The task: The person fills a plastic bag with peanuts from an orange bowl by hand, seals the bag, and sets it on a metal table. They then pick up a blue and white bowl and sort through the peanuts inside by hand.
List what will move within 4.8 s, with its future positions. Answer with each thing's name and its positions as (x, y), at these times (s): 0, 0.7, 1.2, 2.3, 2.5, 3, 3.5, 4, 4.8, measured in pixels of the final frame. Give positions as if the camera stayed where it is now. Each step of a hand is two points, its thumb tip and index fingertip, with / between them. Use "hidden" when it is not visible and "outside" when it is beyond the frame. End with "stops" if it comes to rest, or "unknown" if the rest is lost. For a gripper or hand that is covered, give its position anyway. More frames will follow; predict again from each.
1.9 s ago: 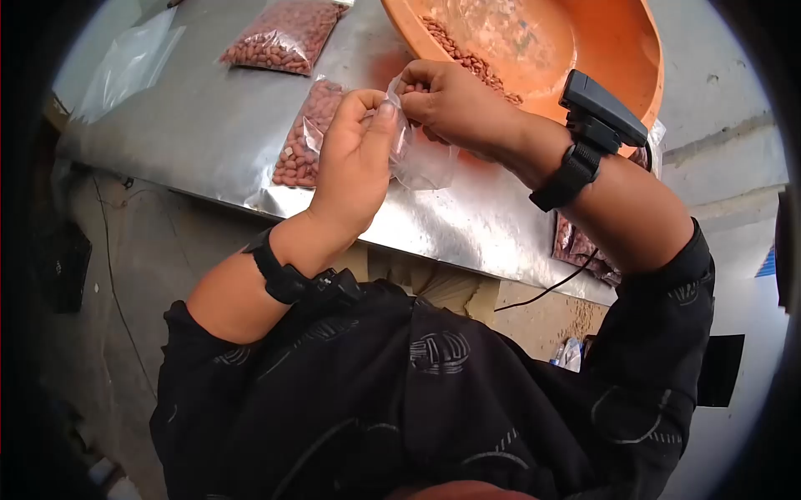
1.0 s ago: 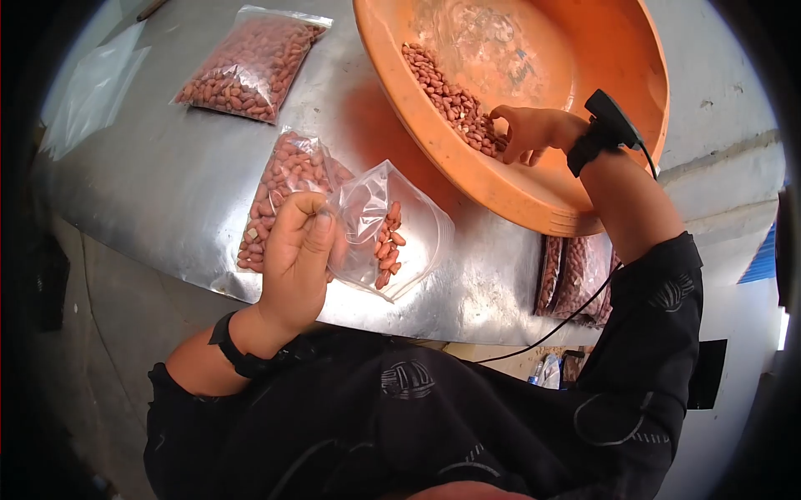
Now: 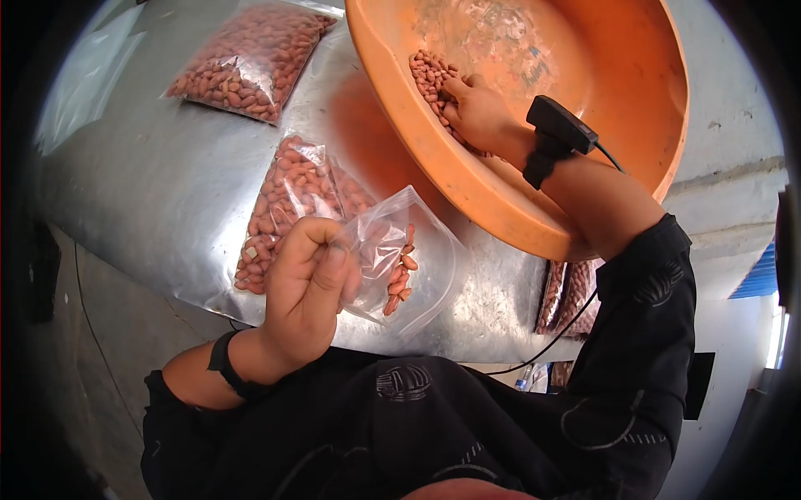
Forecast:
clear zip bag partly filled with peanuts: (398, 260) (402, 271) (397, 317) (395, 270) (398, 271) (396, 270) (408, 293) (407, 294) (405, 254)
left hand: (339, 248)/(350, 249) (340, 243)/(356, 234) (346, 268)/(367, 253) (332, 256)/(342, 253) (332, 256)/(344, 255) (334, 240)/(348, 233) (362, 254)/(382, 245) (356, 225)/(378, 213) (331, 226)/(349, 217)
right hand: (444, 105)/(444, 90) (518, 129)/(517, 144) (382, 233)/(377, 218) (462, 125)/(460, 119) (488, 144)/(488, 142) (503, 151)/(505, 153) (509, 134)/(507, 147) (384, 201)/(378, 202) (503, 152)/(513, 134)

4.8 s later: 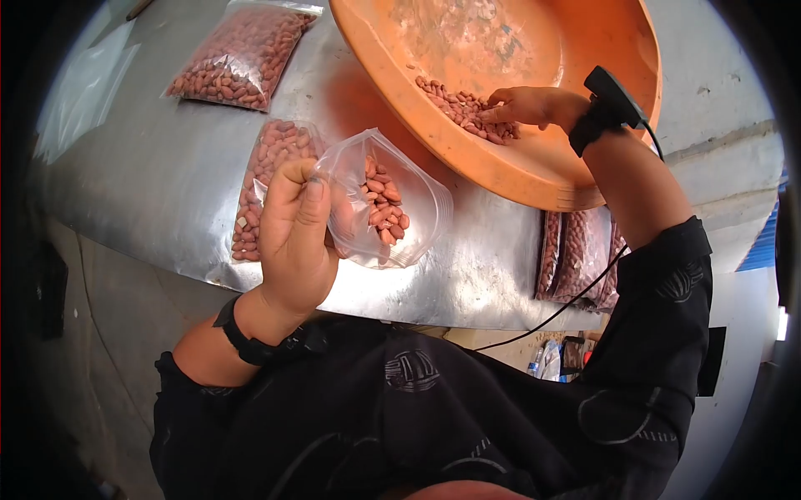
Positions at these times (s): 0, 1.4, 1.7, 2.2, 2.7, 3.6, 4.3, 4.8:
clear zip bag partly filled with peanuts: (382, 200) (376, 216) (373, 234) (375, 214) (375, 206) (376, 207) (365, 252) (366, 250)
left hand: (312, 178)/(329, 171) (313, 172)/(334, 168) (309, 178)/(332, 170) (297, 193)/(314, 188) (301, 198)/(314, 195) (302, 193)/(321, 191) (313, 201)/(332, 187) (304, 201)/(323, 187)
right hand: (482, 120)/(493, 105) (394, 197)/(398, 205) (354, 180)/(342, 162) (502, 113)/(490, 91) (454, 113)/(440, 80) (447, 86)/(450, 83) (374, 241)/(382, 235) (344, 189)/(337, 174)

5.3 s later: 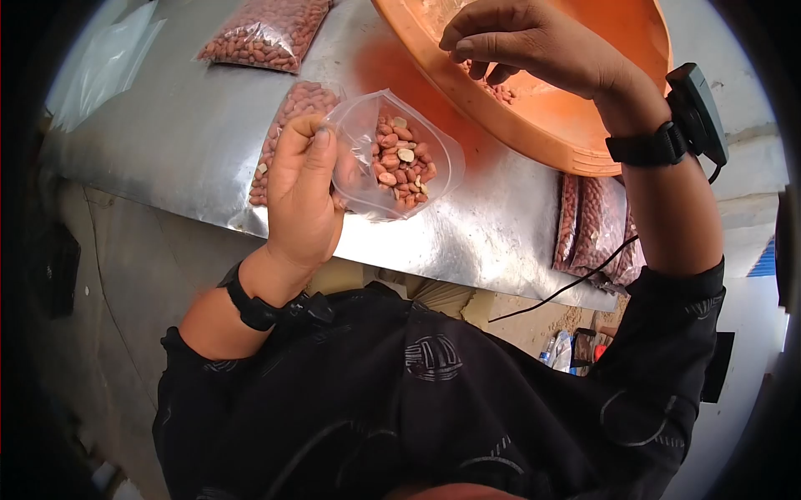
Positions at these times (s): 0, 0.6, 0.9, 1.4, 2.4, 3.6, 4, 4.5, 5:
clear zip bag partly filled with peanuts: (396, 155) (394, 181) (393, 184) (392, 179) (405, 161) (395, 182) (395, 187) (396, 186) (394, 176)
left hand: (322, 132)/(338, 128) (322, 152)/(333, 147) (318, 155)/(331, 147) (319, 152)/(333, 146) (342, 141)/(357, 128) (320, 148)/(335, 149) stops
right hand: (461, 45)/(446, 42) (437, 53)/(429, 43) (469, 85)/(475, 89) (515, 107)/(523, 111) (429, 125)/(432, 127) (540, 109)/(526, 88) (466, 83)/(463, 68) (465, 79)/(470, 77) (500, 56)/(504, 62)

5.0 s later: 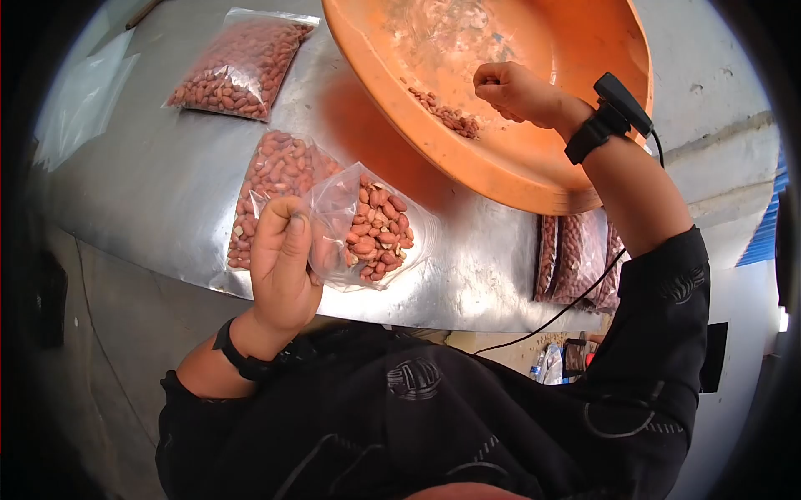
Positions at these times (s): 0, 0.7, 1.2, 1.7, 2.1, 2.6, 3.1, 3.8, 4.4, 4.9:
clear zip bag partly filled with peanuts: (372, 229) (367, 220) (360, 206) (252, 182) (214, 123) (298, 159) (294, 200) stops
large orange plastic bowl: (493, 84) (493, 84) (493, 84) (493, 84) (493, 84) (493, 84) (493, 84) (519, 107) (515, 120) (518, 129)
left hand: (296, 216)/(311, 213) (301, 206)/(318, 196) (289, 200)/(306, 181) unknown
right hand: (476, 92)/(481, 98) (351, 210)/(357, 191) (419, 235)/(420, 178) (460, 29)/outside (344, 115)/(331, 51) (400, 246)/(391, 187) (593, 238)/(623, 208) (511, 241)/(529, 217) (499, 259)/(506, 242) (494, 261)/(498, 244)

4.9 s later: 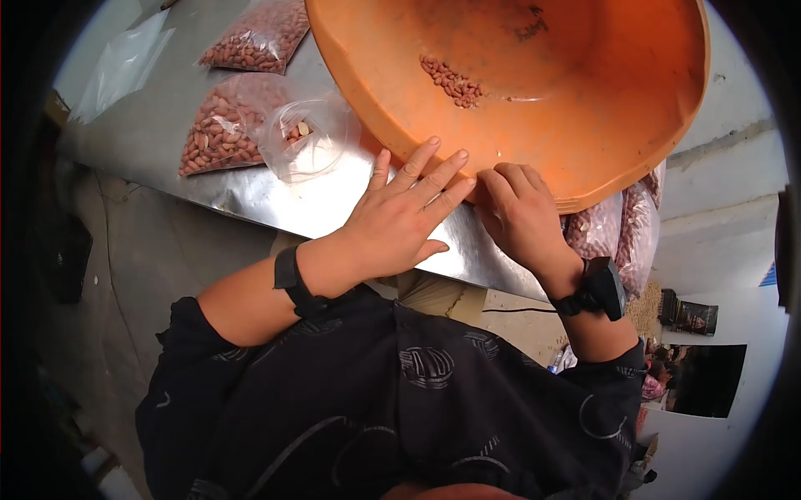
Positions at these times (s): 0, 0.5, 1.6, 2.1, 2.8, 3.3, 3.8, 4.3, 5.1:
clear zip bag partly filled with peanuts: (294, 131) (294, 131) (294, 131) (294, 131) (294, 131) (294, 131) (294, 131) (294, 131) (284, 114)
large orange plastic bowl: (511, 77) (500, 57) (495, 57) (494, 62) (492, 67) (500, 78) (502, 83) (493, 64) (493, 56)
handful of red peanuts: (453, 82) (445, 80) (486, 112) (476, 106) (490, 117) (550, 91) (553, 129) hidden hidden
left hand: (437, 247)/(469, 186) (448, 255)/(469, 203) (446, 250)/(464, 205) (446, 249)/(464, 204) (447, 248)/(461, 204) (447, 249)/(464, 206) (450, 250)/(467, 208) (445, 249)/(457, 213) (445, 256)/(460, 211)
right hand: (485, 200)/(487, 179) (449, 84)/(443, 69) (495, 109)/(492, 102) (458, 112)/(463, 94) (474, 106)/(477, 103) (547, 65)/(540, 72) (583, 130)/(564, 98) (339, 130)/(329, 136) (271, 118)/(263, 113)

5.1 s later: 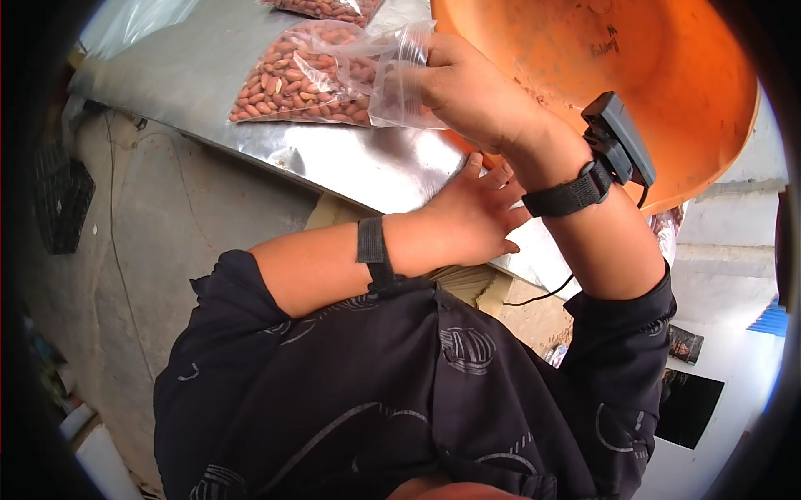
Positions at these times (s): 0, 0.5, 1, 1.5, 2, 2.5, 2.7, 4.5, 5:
large orange plastic bowl: (591, 77) (582, 98) (577, 88) (582, 92) (581, 93) (580, 94) (581, 96) hidden (580, 96)
right hand: (382, 77)/(365, 69) (556, 70)/(547, 63) (518, 86)/(515, 79) (570, 107)/(563, 103) (531, 98)/(527, 87) (561, 116)/(554, 112) (573, 133)/(565, 129) (537, 99)/(534, 96) (552, 111)/(542, 104)

